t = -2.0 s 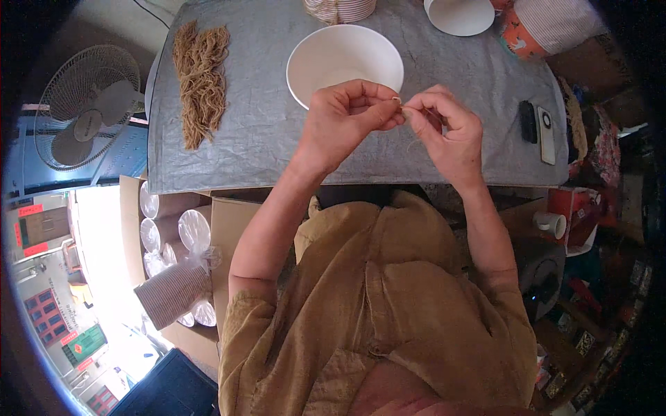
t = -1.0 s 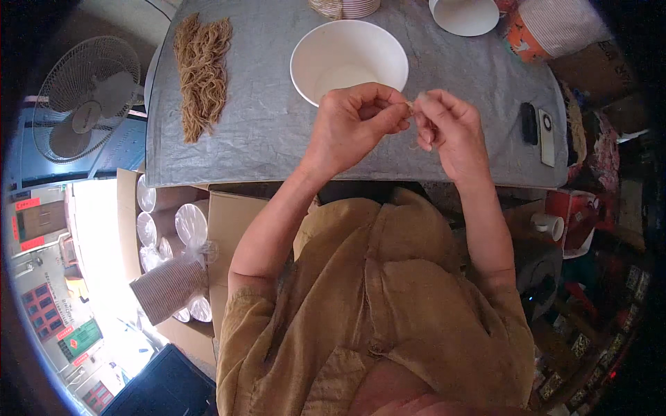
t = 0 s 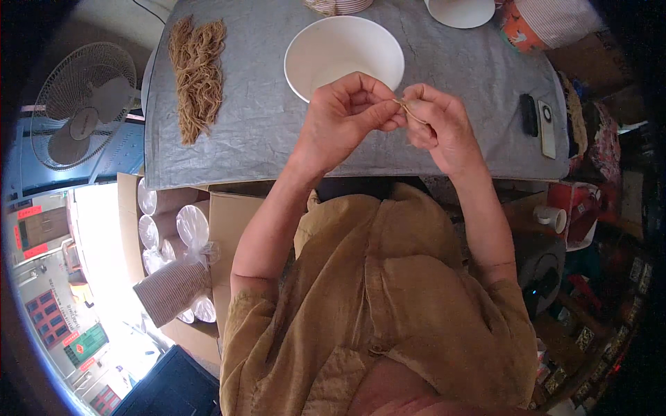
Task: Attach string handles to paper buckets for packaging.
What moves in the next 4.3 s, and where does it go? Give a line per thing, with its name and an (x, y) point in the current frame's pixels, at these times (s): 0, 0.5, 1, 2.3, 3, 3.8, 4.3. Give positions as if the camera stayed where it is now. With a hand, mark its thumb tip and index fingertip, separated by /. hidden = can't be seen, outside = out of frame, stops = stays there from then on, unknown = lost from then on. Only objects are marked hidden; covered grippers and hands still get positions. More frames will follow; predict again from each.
piece of twine: (406, 107) (402, 106) (407, 105) (411, 100) (410, 98) (420, 110) (441, 117)
left hand: (391, 104)/(391, 101) (394, 105)/(394, 100) (394, 105)/(392, 101) (405, 104)/(407, 107) (397, 106)/(404, 103) (394, 114)/(394, 107) (376, 114)/(377, 106)
right hand: (416, 102)/(405, 106) (411, 96)/(399, 99) (421, 90)/(415, 100) (419, 87)/(414, 93) (418, 87)/(413, 92) (436, 117)/(437, 120) (490, 134)/(486, 133)

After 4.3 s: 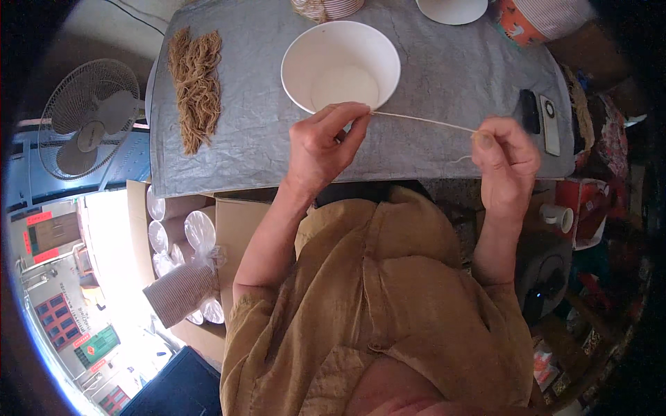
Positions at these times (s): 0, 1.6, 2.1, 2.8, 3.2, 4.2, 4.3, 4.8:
white paper bucket: (340, 70) (340, 70) (340, 70) (340, 70) (302, 54) (319, 80) (320, 79) (320, 74)
piece of twine: (427, 121) (406, 91) (394, 114) (386, 56) (291, 29) (351, 66) stops
left hand: (364, 121)/(364, 113) (363, 117)/(359, 113) (380, 116)/(371, 110) (287, 124)/(280, 96) (298, 112)/(293, 98) (314, 142)/(311, 130) (315, 143)/(312, 129) (314, 139)/(323, 124)
right hand: (477, 136)/(473, 136) (445, 66)/(445, 43) (400, 113)/(396, 118) (401, 48)/(397, 50) (296, 26)/(303, 30) (341, 107)/(352, 105) (343, 108)/(352, 106) (342, 113)/(349, 110)

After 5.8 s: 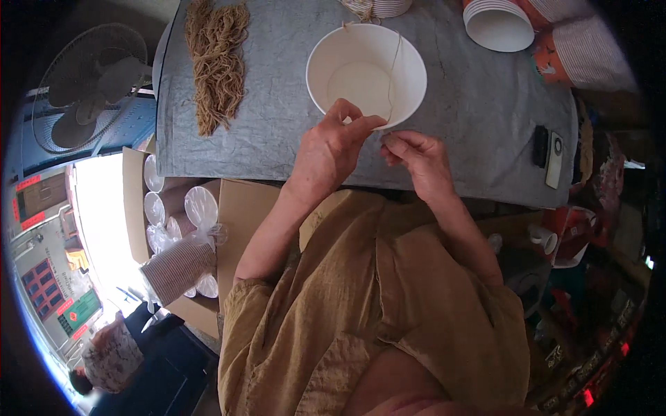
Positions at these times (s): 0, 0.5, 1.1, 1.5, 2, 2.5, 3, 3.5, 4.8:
white paper bucket: (366, 76) (387, 88) (390, 84) (388, 83) stops
piece of twine: (392, 75) (417, 111) (368, 115) (377, 94) (402, 89) (393, 84) (391, 85) (386, 79) (385, 82)
left hand: (364, 134)/(377, 122) (382, 135)/(386, 134) (364, 96)/(364, 75) (379, 83)/(391, 62) (389, 91)/(392, 74) (376, 82)/(390, 73) (376, 90)/(382, 100) (372, 90)/(377, 88) (378, 91)/(374, 77)
right hand: (392, 140)/(381, 138) (408, 135)/(408, 129) (410, 132)/(411, 125) (406, 136)/(407, 126) (419, 99)/(419, 94) (410, 74)/(411, 75) (408, 79)/(410, 79) (400, 66)/(395, 68) (388, 70)/(384, 75)

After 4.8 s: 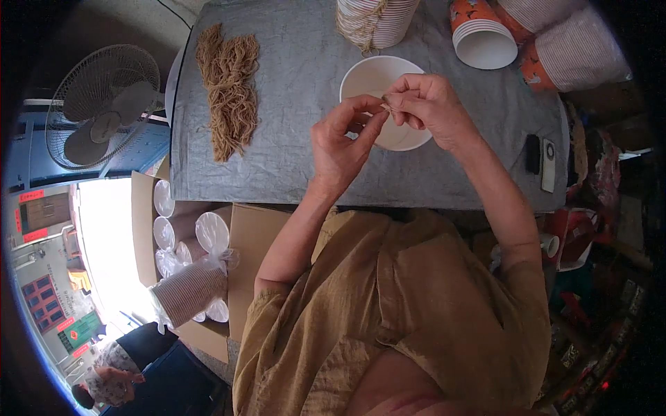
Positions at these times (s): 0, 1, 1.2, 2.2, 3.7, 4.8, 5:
piece of twine: (387, 108) (378, 106) (380, 103) (383, 114) (390, 119) (399, 153) (399, 157)
left hand: (381, 117)/(377, 105) (373, 117)/(370, 108) (365, 111)/(364, 106) (374, 117)/(377, 113) (383, 126)/(384, 123) (387, 144)/(382, 136) (386, 140)/(383, 129)
right hand: (390, 98)/(386, 102) (387, 95)/(383, 99) (397, 91)/(389, 89) (391, 119)/(395, 113) (398, 116)/(391, 115) (398, 136)/(396, 135) (397, 130)/(395, 131)

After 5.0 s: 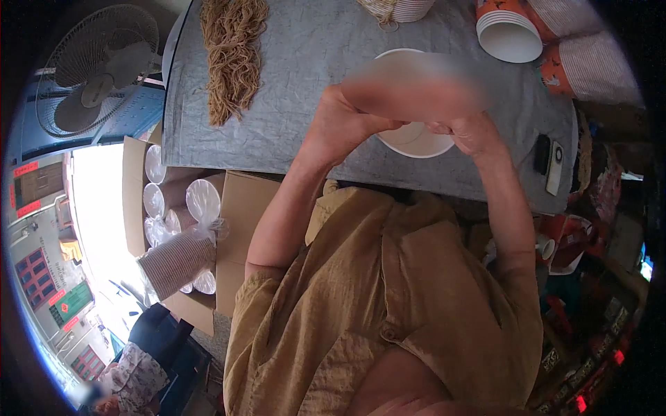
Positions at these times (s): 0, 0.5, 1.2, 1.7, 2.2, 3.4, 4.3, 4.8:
piece of twine: (414, 135) (412, 138) (413, 138) (413, 138) (412, 138) (406, 102) (413, 138) (408, 104)
left hand: (402, 116)/(400, 103) (398, 105)/(399, 100) stops
right hand: (416, 107)/(413, 107) (417, 100)/(412, 104) (412, 104)/(411, 106) (421, 90)/(410, 95) (417, 96)/(410, 98) stops

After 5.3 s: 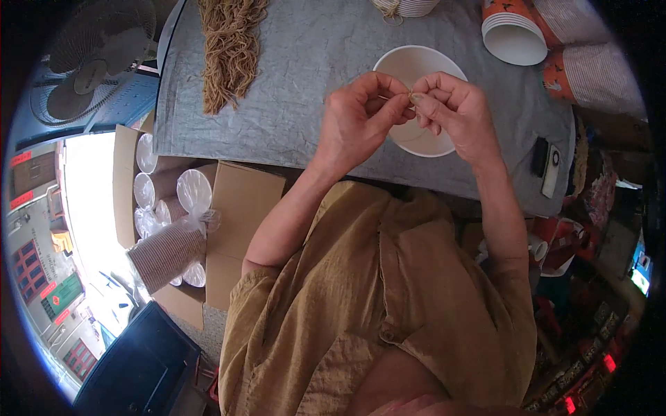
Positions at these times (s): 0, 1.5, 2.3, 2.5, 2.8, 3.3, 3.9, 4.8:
piece of twine: (410, 96) (417, 137) (418, 137) (416, 91) (421, 91) (419, 101) (419, 96) (432, 135)
left hand: (403, 98)/(402, 95) (404, 95)/(408, 92) (404, 96)/(407, 88) (403, 96)/(407, 85) (405, 96)/(404, 77) (408, 98)/(399, 79) (407, 96)/(401, 74) (410, 99)/(413, 80)
right hand: (418, 98)/(414, 98) (431, 87)/(421, 87) (429, 84)/(420, 88) (430, 82)/(420, 86) (433, 82)/(423, 88) (427, 94)/(422, 89) (435, 83)/(426, 86) (436, 80)/(433, 87)

